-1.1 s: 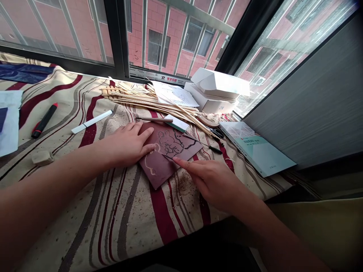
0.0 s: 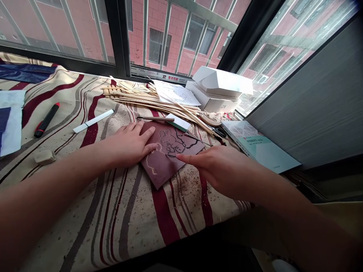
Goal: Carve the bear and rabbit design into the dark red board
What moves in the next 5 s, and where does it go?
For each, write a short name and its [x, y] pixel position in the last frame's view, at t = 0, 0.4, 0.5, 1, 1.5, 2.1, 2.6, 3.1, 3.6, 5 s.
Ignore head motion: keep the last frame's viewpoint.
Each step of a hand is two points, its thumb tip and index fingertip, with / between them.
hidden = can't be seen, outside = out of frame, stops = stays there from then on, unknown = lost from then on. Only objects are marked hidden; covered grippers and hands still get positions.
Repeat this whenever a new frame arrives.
thin dark carving knife: [172, 156] [164, 153] [171, 156] [169, 155] [168, 156] [172, 159] [170, 158] [179, 126] hidden [176, 125]
left hand: [153, 143]/[149, 127] [152, 143]/[149, 127] [153, 143]/[149, 127] [153, 143]/[150, 127] [154, 143]/[150, 127] [155, 143]/[150, 127] [155, 143]/[150, 127] [154, 143]/[150, 127] [151, 134]/[153, 128] [144, 129]/[146, 128]
right hand: [196, 165]/[170, 154] [196, 165]/[170, 154] [196, 166]/[170, 155] [195, 169]/[170, 156] [194, 174]/[172, 157] [196, 174]/[173, 157] [193, 172]/[170, 156] [187, 125]/[182, 106] [180, 125]/[182, 120] [181, 132]/[172, 126]

